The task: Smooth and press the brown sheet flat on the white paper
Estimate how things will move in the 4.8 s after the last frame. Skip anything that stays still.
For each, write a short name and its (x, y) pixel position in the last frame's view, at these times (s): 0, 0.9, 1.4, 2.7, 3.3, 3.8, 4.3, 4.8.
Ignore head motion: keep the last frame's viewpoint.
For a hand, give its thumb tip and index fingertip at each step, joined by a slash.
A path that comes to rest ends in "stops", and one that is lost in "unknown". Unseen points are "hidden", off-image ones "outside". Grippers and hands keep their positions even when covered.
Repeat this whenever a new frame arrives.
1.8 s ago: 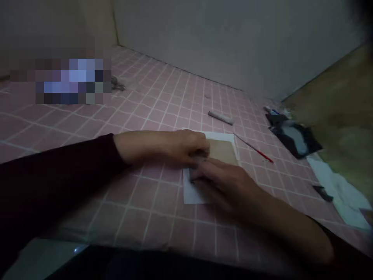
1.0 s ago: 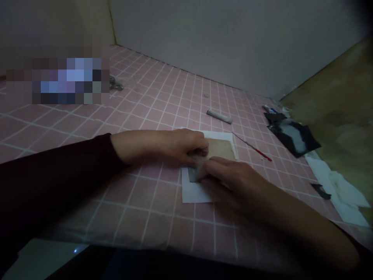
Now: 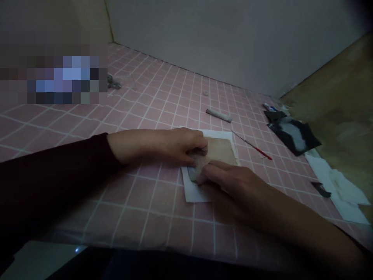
right hand: (208, 189)/(199, 192) (203, 178)/(197, 183) (202, 177)/(198, 184) (200, 175)/(196, 179) (201, 175)/(198, 180) (197, 175)/(195, 180) (202, 174)/(200, 180) (198, 176)/(196, 183)

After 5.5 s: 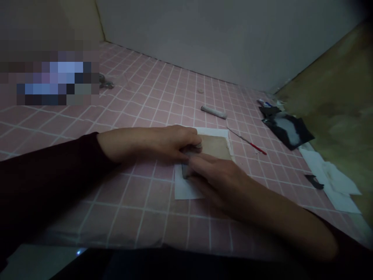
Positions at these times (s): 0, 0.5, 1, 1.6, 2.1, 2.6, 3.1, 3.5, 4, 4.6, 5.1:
small metal ring: hidden hidden hidden hidden hidden hidden hidden hidden hidden (194, 172) (201, 167)
right hand: (198, 177)/(195, 184) (194, 178)/(193, 187) (193, 179)/(191, 185) (202, 176)/(201, 180) (202, 180)/(197, 186) (191, 175)/(191, 179) (193, 177)/(192, 182) (190, 174)/(192, 182) (190, 174)/(191, 180) (199, 177)/(194, 172) (203, 164)/(198, 163)

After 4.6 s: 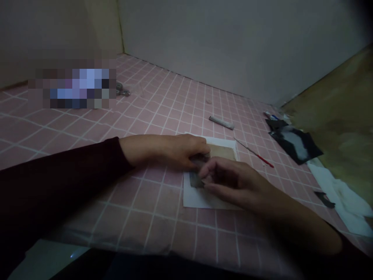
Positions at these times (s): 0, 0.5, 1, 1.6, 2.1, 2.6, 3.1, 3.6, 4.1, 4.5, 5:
small metal ring: (203, 180) (210, 176) hidden hidden hidden hidden hidden hidden hidden hidden hidden
left hand: (201, 168)/(202, 167) (201, 166)/(204, 168) (200, 166)/(198, 167) (197, 164)/(196, 165) (197, 164)/(196, 166) (194, 162)/(195, 164) (194, 163)/(196, 165) (199, 158)/(198, 164) stops
right hand: (208, 186)/(203, 181) (212, 173)/(207, 171) (207, 182)/(204, 186) (198, 176)/(198, 183) (202, 177)/(200, 183) (197, 176)/(195, 182) (201, 178)/(199, 184) (205, 176)/(203, 184) (198, 176)/(197, 183) (197, 179)/(198, 186) (198, 180)/(201, 187)

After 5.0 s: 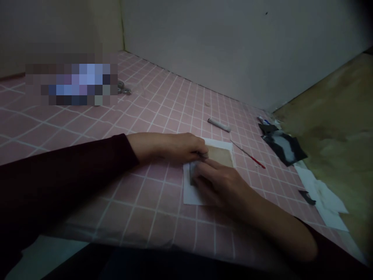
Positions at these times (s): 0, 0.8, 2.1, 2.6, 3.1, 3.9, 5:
small metal ring: hidden hidden hidden hidden (215, 172) (216, 166) (217, 165)
left hand: (200, 158)/(197, 164) (198, 156)/(197, 163) (199, 157)/(199, 163) (199, 156)/(200, 163) (197, 158)/(196, 164) (214, 176)/(204, 168) (215, 161)/(208, 168)
right hand: (198, 178)/(200, 185) (205, 176)/(205, 182) (198, 176)/(198, 183) (198, 182)/(202, 189) (216, 167)/(215, 170) (218, 162)/(217, 163) (219, 161)/(218, 163)

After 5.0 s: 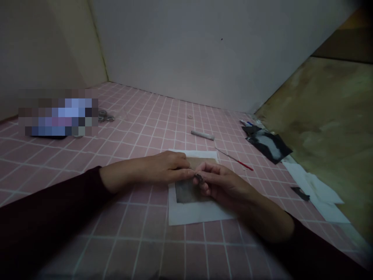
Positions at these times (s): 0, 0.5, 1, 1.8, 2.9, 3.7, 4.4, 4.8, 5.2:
small metal ring: (199, 179) (199, 178) (204, 163) (196, 167) (178, 189) (190, 172) (200, 158) (184, 184) (176, 201)
left hand: (196, 176)/(193, 183) (185, 185)/(186, 180) (191, 193)/(194, 200) (220, 246)/(199, 212) (225, 258)/(211, 224) (189, 184)/(195, 187) (181, 178)/(181, 176) (185, 178)/(190, 178) (185, 179)/(184, 176)
right hand: (200, 175)/(200, 176) (202, 173)/(203, 175) (208, 163)/(208, 160) (200, 172)/(195, 162) (185, 188)/(175, 187) (193, 168)/(192, 165) (204, 157)/(200, 151) (189, 184)/(190, 183) (180, 201)/(180, 201)

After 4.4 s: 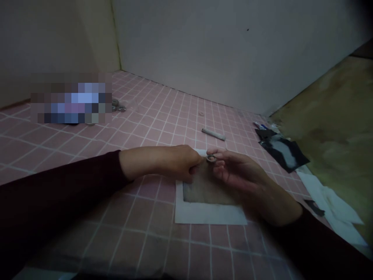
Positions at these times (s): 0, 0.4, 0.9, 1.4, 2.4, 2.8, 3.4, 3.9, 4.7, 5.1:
small metal ring: (212, 159) (194, 184) (184, 200) (192, 196) (184, 187) (183, 199) (185, 198) (186, 199) (185, 201) (194, 182)
left hand: (189, 177)/(190, 175) (193, 177)/(198, 177) (193, 178)/(192, 175) stops
right hand: (215, 158)/(212, 152) (199, 185)/(200, 183) (189, 201)/(188, 200) (198, 197)/(188, 194) (191, 196)/(183, 195) (192, 201)/(184, 198) (195, 195)/(187, 193) (196, 197)/(187, 194) (196, 196)/(188, 194) (199, 195)/(191, 192)

